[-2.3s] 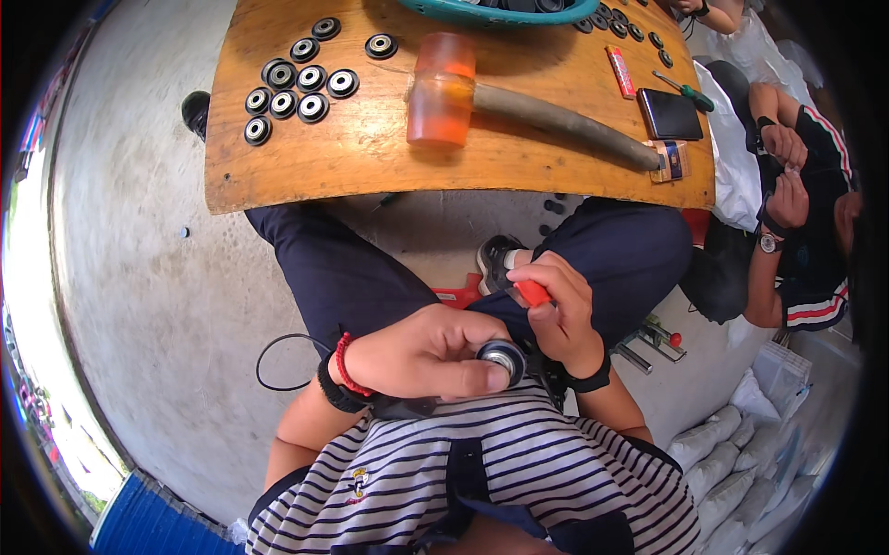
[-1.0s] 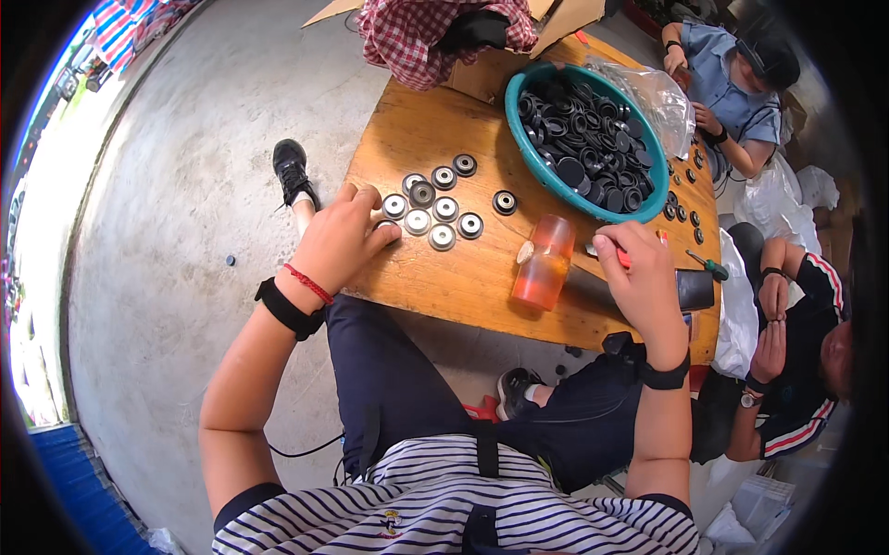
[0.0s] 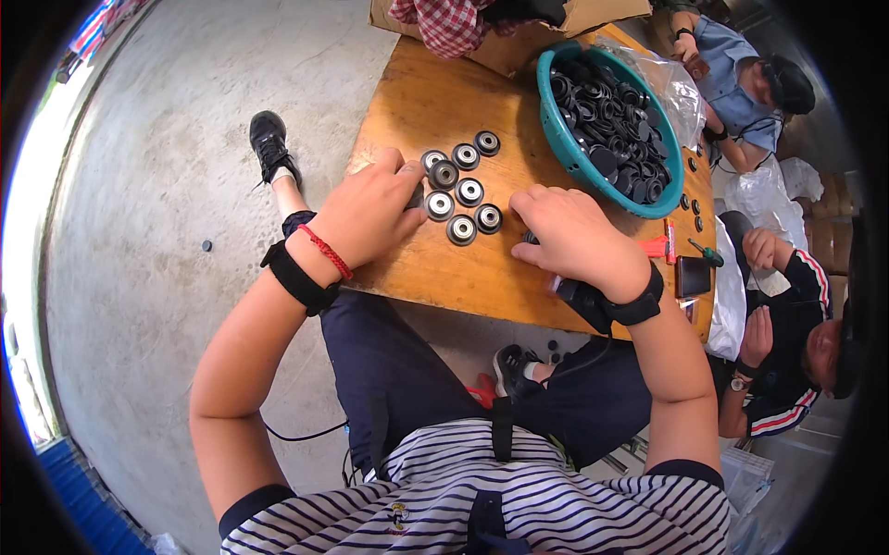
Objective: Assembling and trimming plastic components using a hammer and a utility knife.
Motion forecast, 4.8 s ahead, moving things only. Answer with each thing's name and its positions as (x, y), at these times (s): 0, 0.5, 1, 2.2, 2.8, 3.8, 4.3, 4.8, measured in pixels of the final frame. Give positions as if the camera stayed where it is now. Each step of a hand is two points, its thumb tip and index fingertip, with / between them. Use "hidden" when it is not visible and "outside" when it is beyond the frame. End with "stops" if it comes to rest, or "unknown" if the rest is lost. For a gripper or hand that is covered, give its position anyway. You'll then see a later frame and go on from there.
black wheel with metal bearing: (439, 205) (439, 205) (439, 210) (598, 370) hidden hidden hidden hidden
black wheel with metal bearing: (488, 218) (481, 219) (508, 219) (613, 363) hidden hidden hidden hidden
black wheel with metal bearing: (531, 239) (529, 233) (527, 225) (630, 390) hidden hidden hidden hidden
left hand: (420, 211)/(414, 177) (428, 214)/(422, 185) (442, 222)/(437, 189) (580, 390)/(590, 351) (619, 375)/(632, 332) (472, 255)/(458, 220) (444, 181)/(441, 146) (411, 172)/(414, 146)
right hand: (527, 230)/(524, 209) (486, 228)/(479, 201) (520, 232)/(501, 203) (632, 363)/(598, 343) (625, 326)/(601, 317) (687, 211)/(697, 200) (499, 173)/(484, 147) (496, 168)/(488, 147)

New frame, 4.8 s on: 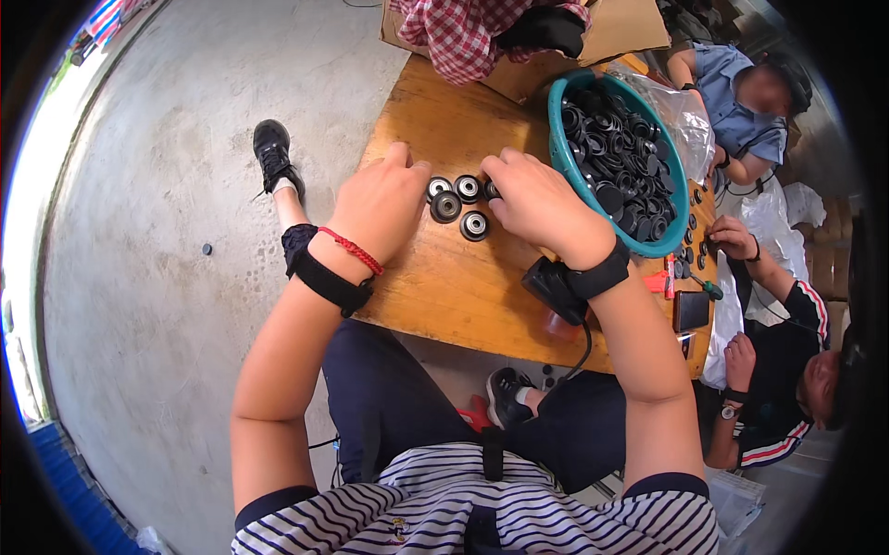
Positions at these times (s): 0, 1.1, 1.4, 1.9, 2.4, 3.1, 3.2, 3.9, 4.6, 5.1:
red utility knife: (656, 282) (656, 282) (656, 282) (656, 282) (656, 282) (656, 282) (656, 282) (640, 289) (651, 225) (668, 261)
orange-headed mallet: (561, 323) (561, 323) (561, 323) (561, 323) (561, 323) (622, 323) (615, 319) (549, 270) (560, 222) (560, 222)
black wheel with metal bearing: (444, 207) (431, 242) hidden hidden hidden hidden hidden hidden hidden hidden
left hand: (414, 201)/(418, 174) (430, 258)/(427, 228) (422, 268)/(419, 232) (382, 277)/(385, 269) (496, 312)/(534, 318) (651, 341)/(660, 316) (639, 347)/(654, 320) (540, 285)/(569, 266) (623, 246)/(632, 210) (613, 208)/(618, 160)
right hand: (499, 201)/(492, 179) (472, 204)/(479, 182) (416, 193)/(418, 179) (408, 198)/(413, 183) (506, 398)/(529, 348) (709, 233)/(694, 234) (709, 232)/(692, 230) (674, 277)/(666, 263) (652, 247)/(657, 231) (628, 282)/(651, 249)

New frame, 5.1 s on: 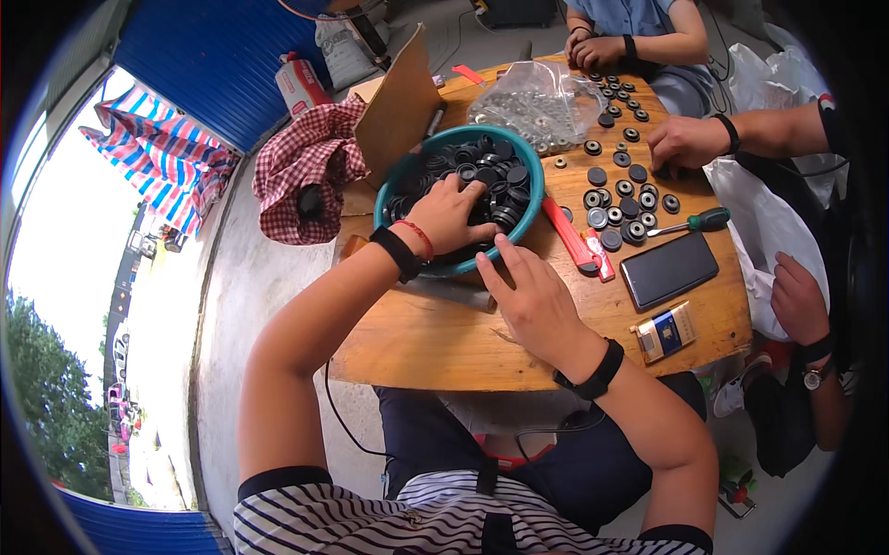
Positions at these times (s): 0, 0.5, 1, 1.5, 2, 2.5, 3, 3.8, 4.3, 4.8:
black plastic disc with peg: hidden hidden hidden hidden hidden hidden (443, 338) (435, 315) stops
left hand: (493, 232)/(484, 189) (502, 205)/(495, 177) (503, 218)/(490, 197) (487, 181)/(484, 160) (475, 320)/(470, 303) (483, 341)/(466, 307) (458, 349)/(448, 313) (445, 331)/(442, 310) (447, 328)/(439, 307) (467, 441)/(464, 428)
right hand: (511, 291)/(495, 253) (506, 262)/(500, 210) (500, 304)/(483, 250) (512, 302)/(488, 246) (475, 353)/(482, 324) (526, 343)/(532, 326) (491, 339)/(493, 313) (499, 323)/(503, 316) (492, 326)/(500, 325) (500, 326)/(503, 323)

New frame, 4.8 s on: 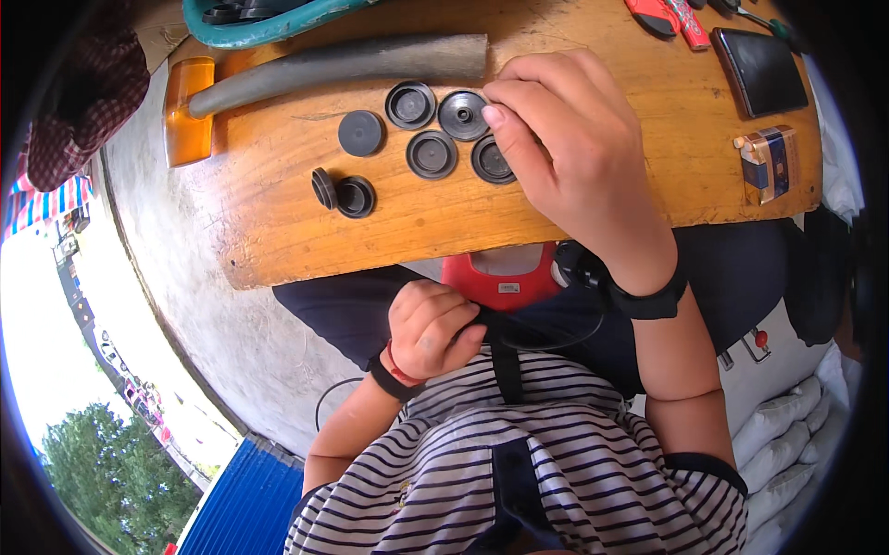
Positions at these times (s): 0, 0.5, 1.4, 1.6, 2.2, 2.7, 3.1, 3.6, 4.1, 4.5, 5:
black plastic disc with peg: (464, 115) (464, 115) (464, 115) (464, 115) (464, 115) (464, 115) (464, 115) (525, 86) hidden hidden hidden
black plastic cap: (493, 158) (493, 158) (493, 158) (493, 158) (493, 158) (493, 158) (493, 158) (508, 171) (476, 196) stops
black plastic cap: (354, 197) (354, 197) (354, 197) (354, 197) (354, 197) (354, 197) (354, 199) (355, 201) (364, 182) stops
black plastic cap: (325, 187) (325, 187) (325, 187) (325, 187) (325, 187) (325, 187) (327, 184) (330, 181) (301, 157) (316, 121) (316, 121)
right hand: (499, 115)/(508, 109) (517, 149)/(532, 101) (557, 143)/(574, 120) (552, 145)/(570, 123) (500, 109)/(509, 90) (507, 324)/(490, 294) (581, 84)/(592, 43) (508, 114)/(513, 80) (453, 143)/(433, 88) outside unknown

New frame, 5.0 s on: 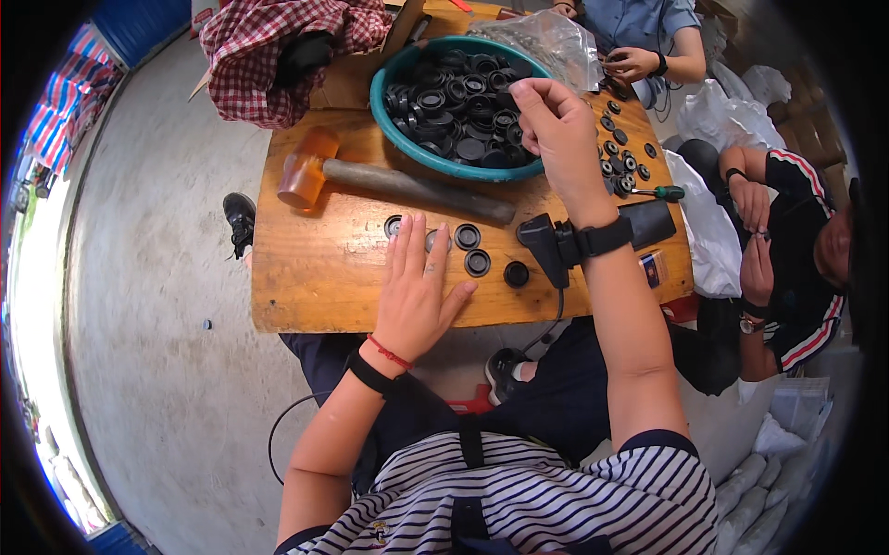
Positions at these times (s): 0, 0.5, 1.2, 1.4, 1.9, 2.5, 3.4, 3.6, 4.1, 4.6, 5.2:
red utility knife: (580, 182) (580, 182) (580, 182) (580, 182) (580, 182) (580, 182) (580, 182) (580, 182) (580, 182) (580, 182) (635, 206)
black plastic cap: (467, 236) (467, 236) (467, 236) (467, 236) (467, 236) (467, 236) (467, 236) (467, 236) (481, 252) (462, 332) (444, 352)
black plastic cap: (476, 262) (465, 278) (457, 282) stops
black plastic cap: (517, 273) (499, 302) (519, 297) (534, 286) stops
black plastic disc with peg: (433, 240) (433, 240) (433, 240) (433, 240) (433, 240) (438, 237) (518, 244) hidden hidden hidden hidden
left hand: (467, 284)/(442, 227) (465, 317)/(461, 278) outside outside outside outside outside outside outside (464, 327)/(460, 301) (443, 349)/(447, 351)
right hand: (514, 101)/(509, 106) (480, 300)/(475, 267) (513, 308)/(523, 277) (528, 290)/(538, 266) (518, 304)/(535, 271) (446, 257)/(446, 252) (519, 255)/(518, 239) (505, 240)/(502, 225) (481, 272)/(489, 239) (509, 305)/(509, 263) (637, 211)/(624, 185)

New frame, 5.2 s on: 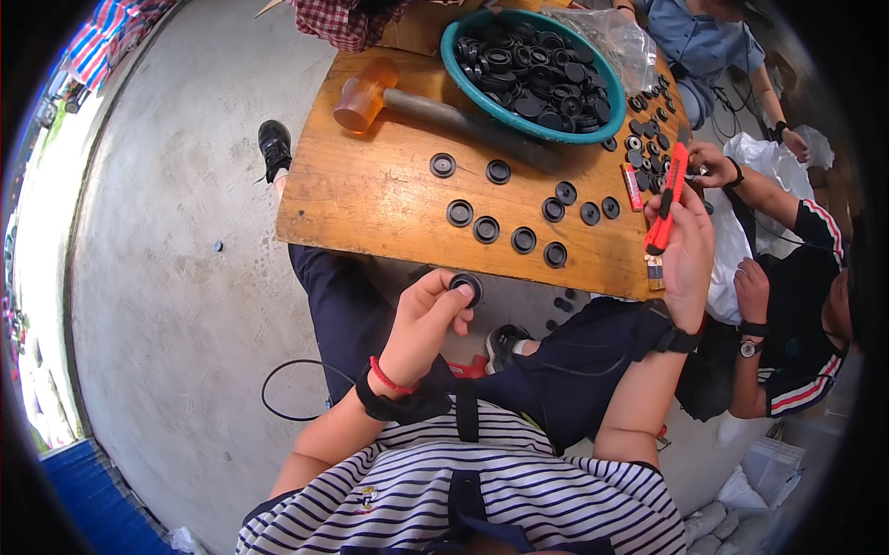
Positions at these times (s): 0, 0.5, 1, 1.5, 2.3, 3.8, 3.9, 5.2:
red utility knife: (670, 197) (533, 352) (526, 350) (535, 358) (533, 362) (551, 361) (549, 368) (544, 370)
black plastic cap: (465, 290) (497, 326) (502, 326) (507, 331) (507, 343) (509, 366) (507, 363) (506, 358)
left hand: (464, 287)/(468, 291) (498, 321)/(497, 325) (502, 322)/(500, 330) (506, 328)/(501, 335) (510, 343)/(501, 349) (510, 379)/(498, 376) (509, 371)/(496, 370) (508, 364)/(496, 363)
right hand: (670, 204)/(662, 179) (514, 363)/(526, 324) (505, 358)/(529, 319) (517, 367)/(535, 324) (512, 375)/(528, 335) (527, 374)/(534, 340) (530, 387)/(535, 348) (529, 385)/(534, 352)

